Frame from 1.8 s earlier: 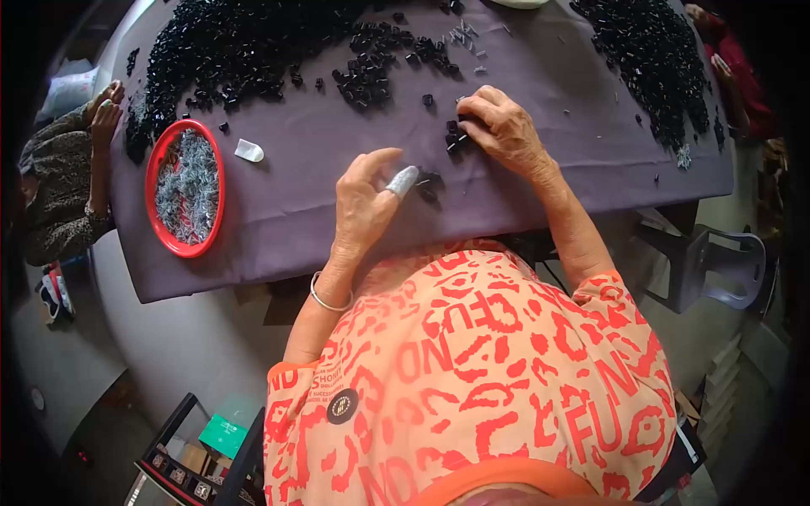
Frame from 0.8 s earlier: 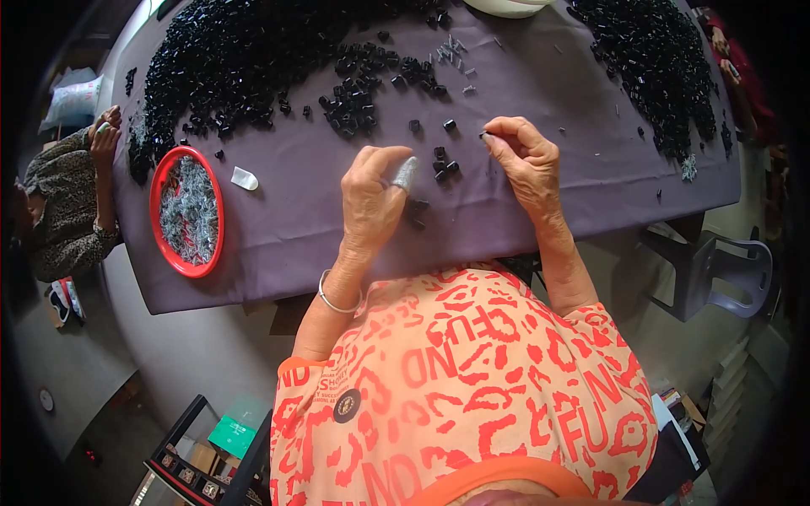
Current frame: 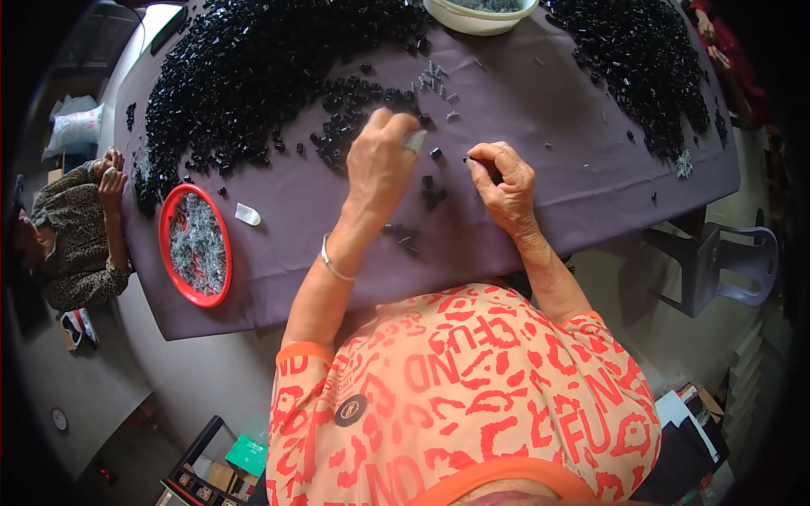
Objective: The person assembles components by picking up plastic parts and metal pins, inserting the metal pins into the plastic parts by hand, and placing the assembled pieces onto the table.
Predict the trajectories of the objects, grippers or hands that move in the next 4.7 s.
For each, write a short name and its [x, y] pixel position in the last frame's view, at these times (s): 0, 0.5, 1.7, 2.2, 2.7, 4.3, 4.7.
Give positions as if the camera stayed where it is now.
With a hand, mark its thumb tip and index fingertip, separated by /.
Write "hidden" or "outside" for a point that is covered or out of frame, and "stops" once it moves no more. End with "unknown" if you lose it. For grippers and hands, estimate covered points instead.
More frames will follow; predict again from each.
small black plastic part: [466, 159] [467, 154] [396, 236] [386, 232] [384, 226] hidden hidden
thin metal pin: hidden hidden hidden hidden [449, 122] [384, 251] [386, 254]
left hand: [419, 137]/[412, 125] [447, 126]/[445, 117] [385, 237]/[394, 236] [380, 249]/[396, 238] [358, 237]/[374, 220] [378, 254]/[380, 246] [382, 261]/[389, 254]
right hand: [473, 162]/[474, 155] [475, 157]/[478, 149] [405, 251]/[393, 240] [403, 253]/[399, 247] [457, 119]/[456, 115] [395, 247]/[387, 241] [398, 256]/[392, 253]

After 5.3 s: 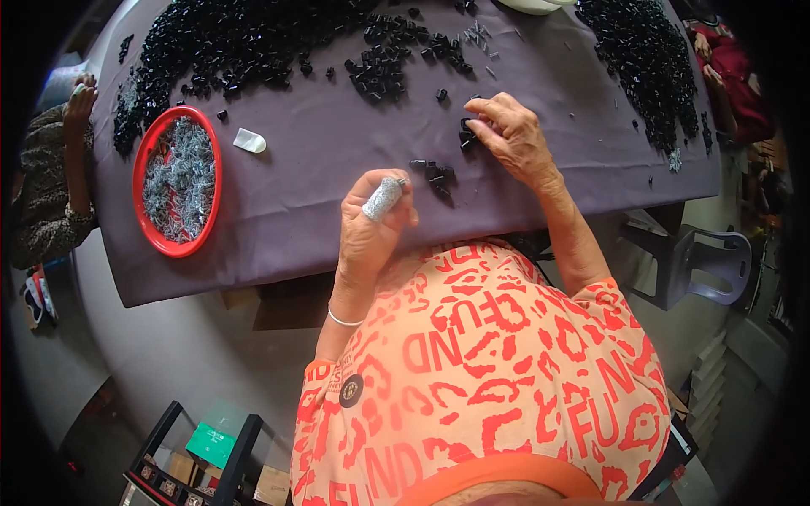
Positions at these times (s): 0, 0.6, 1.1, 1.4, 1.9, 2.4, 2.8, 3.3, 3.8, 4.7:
small black plastic part: [404, 182] [416, 168] [431, 190] [432, 196] [425, 194] [410, 172] hidden hidden hidden hidden
small black plastic part: [466, 124] [454, 146] [448, 182] [445, 190] [434, 194] [415, 174] hidden hidden hidden hidden
left hand: [385, 185]/[398, 182] [400, 173]/[409, 165] [416, 191]/[421, 185] [418, 197]/[423, 193] [416, 203]/[416, 193] [406, 186]/[402, 178] [377, 167]/[371, 153] [383, 157]/[389, 158] [368, 179]/[358, 158] [363, 170]/[355, 159]
right hand: [472, 122]/[471, 109] [461, 149]/[453, 133] [457, 192]/[454, 170] [458, 195]/[453, 180] [450, 193]/[441, 183] [432, 176]/[421, 163] [399, 161]/[391, 153] [396, 161]/[368, 139] [324, 191]/[309, 160] [311, 176]/[303, 144]

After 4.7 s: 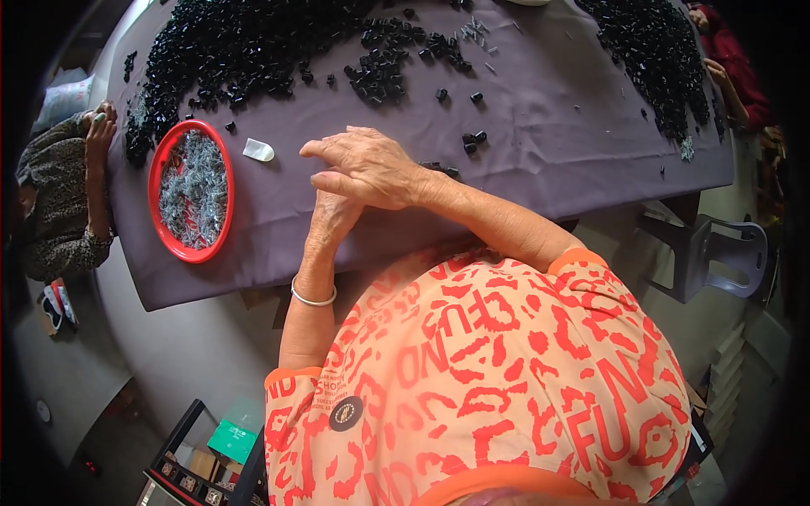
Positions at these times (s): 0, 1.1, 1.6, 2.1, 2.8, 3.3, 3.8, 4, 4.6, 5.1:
small black plastic part: hidden [389, 170] [386, 159] [375, 164] hidden hidden hidden hidden [399, 185] [399, 185]
left hand: [369, 173]/[361, 162] [349, 164]/[356, 153] [355, 171]/[362, 162] [369, 171]/[383, 168] [384, 176]/[385, 170] [385, 171]/[386, 167] [341, 188]/[334, 167] [342, 182]/[340, 158] [348, 179]/[351, 169] [363, 208]/[357, 192]
right hand: [317, 183]/[309, 151] [417, 146]/[393, 124] [401, 164]/[381, 151] [384, 172]/[374, 154] [400, 171]/[393, 163] [398, 171]/[394, 162] [314, 219]/[299, 183] [312, 213]/[301, 181] [427, 149]/[418, 136] [465, 228]/[459, 219]

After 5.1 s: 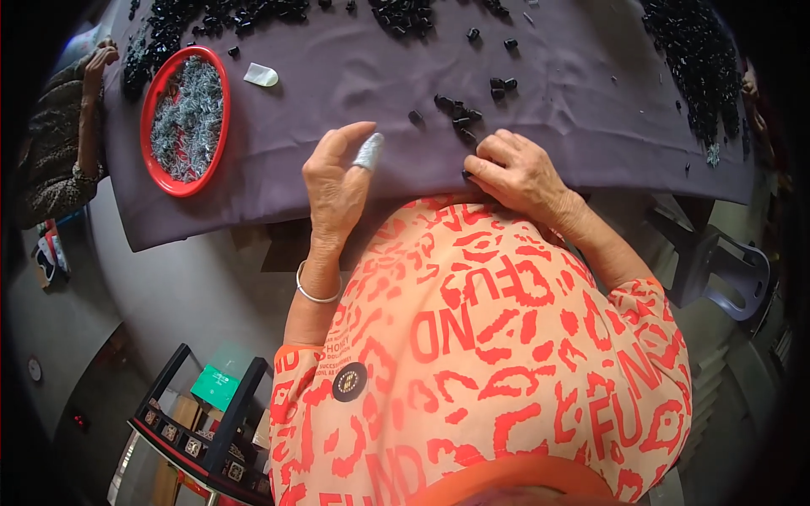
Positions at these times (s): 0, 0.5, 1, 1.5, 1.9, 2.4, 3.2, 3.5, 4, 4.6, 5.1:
small black plastic part: [415, 118] [413, 111] [411, 105] [412, 115] [422, 123] [429, 127] [425, 135] [412, 120] hidden hidden hidden
small black plastic part: [467, 175] [492, 129] [486, 118] [480, 105] [448, 112] [440, 126] [434, 133] [420, 116] hidden hidden hidden
left hand: [371, 142]/[367, 124] [410, 123]/[410, 104] [409, 119]/[400, 103] [399, 125]/[406, 106] [413, 134]/[417, 111] [422, 141]/[426, 116] [423, 147]/[416, 127] [412, 136]/[406, 118] [383, 107]/[383, 96] [386, 100]/[387, 89] [394, 98]/[390, 87]
right hand: [481, 179]/[476, 167] [501, 135]/[502, 126] [511, 121]/[500, 100] [477, 117]/[472, 99] [451, 125]/[449, 104] [449, 133]/[448, 118] [447, 136]/[440, 132] [431, 123]/[426, 117] [405, 100]/[395, 91] [411, 98]/[398, 86] [413, 98]/[399, 84]

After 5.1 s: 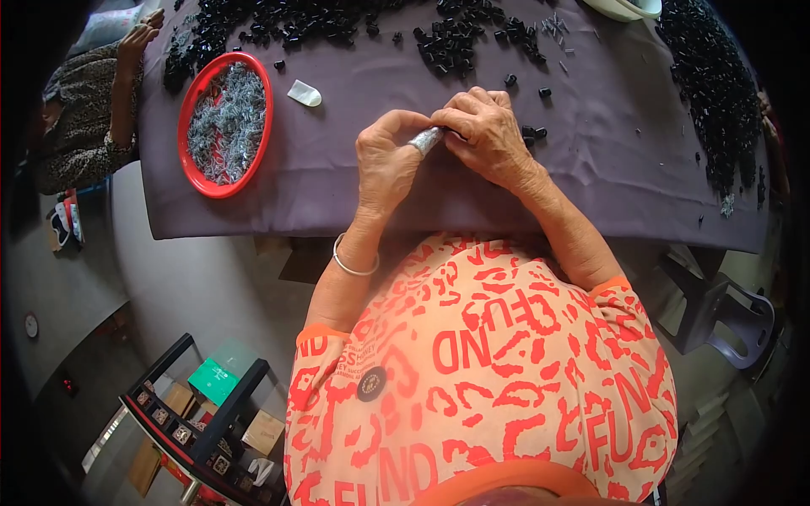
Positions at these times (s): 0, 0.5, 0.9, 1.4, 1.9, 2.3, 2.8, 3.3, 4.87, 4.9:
left hand: [429, 135]/[427, 123] [431, 130]/[434, 122] [439, 128]/[439, 123] [416, 149]/[408, 122] [421, 135]/[406, 108] [440, 140]/[439, 135] [455, 156]/[444, 138] [499, 79]/[500, 60] [496, 72]/[492, 52] [511, 81]/[508, 59]
right hand: [447, 136]/[436, 121] [448, 133]/[444, 124] [451, 133]/[450, 123] [390, 151]/[377, 125] [372, 142]/[364, 124] [441, 111]/[435, 92] [554, 67]/[558, 62] [572, 83]/[575, 79] stops

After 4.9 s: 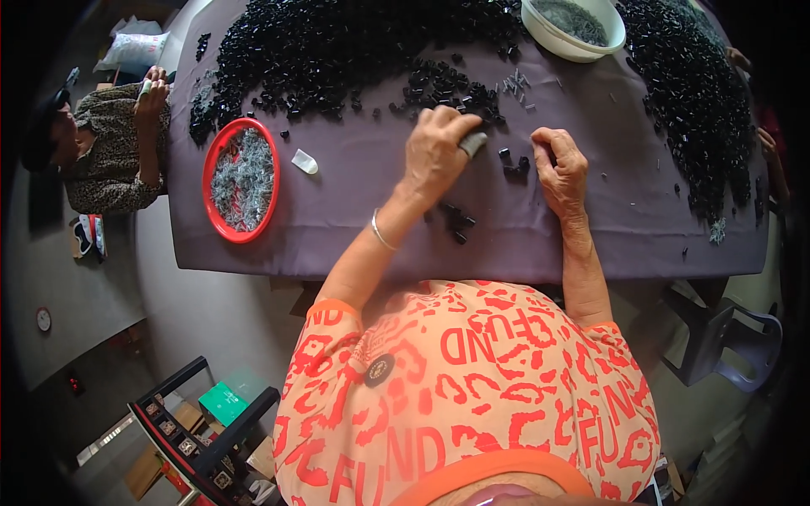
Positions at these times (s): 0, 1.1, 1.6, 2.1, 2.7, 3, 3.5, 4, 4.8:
small black plastic part: hidden hidden hidden [429, 155] [423, 171] [428, 177] [437, 188] [442, 203] hidden
thin metal pin: hidden hidden hidden hidden hidden [525, 139] [442, 186] [441, 201] [431, 204]
left hand: [481, 141]/[477, 121] [441, 155]/[436, 141] [435, 149]/[435, 137] [423, 164]/[422, 153] [418, 184]/[413, 170] [400, 180]/[403, 172] [427, 194]/[433, 182] [432, 206]/[433, 195] [424, 211]/[429, 201]
right hand: [539, 142]/[538, 135] [540, 141]/[539, 135] [538, 141]/[539, 134] [543, 136]/[543, 129] [546, 135]/[546, 128] [532, 144]/[529, 136] [455, 192]/[450, 182] [450, 204]/[446, 195] [438, 207]/[439, 204]

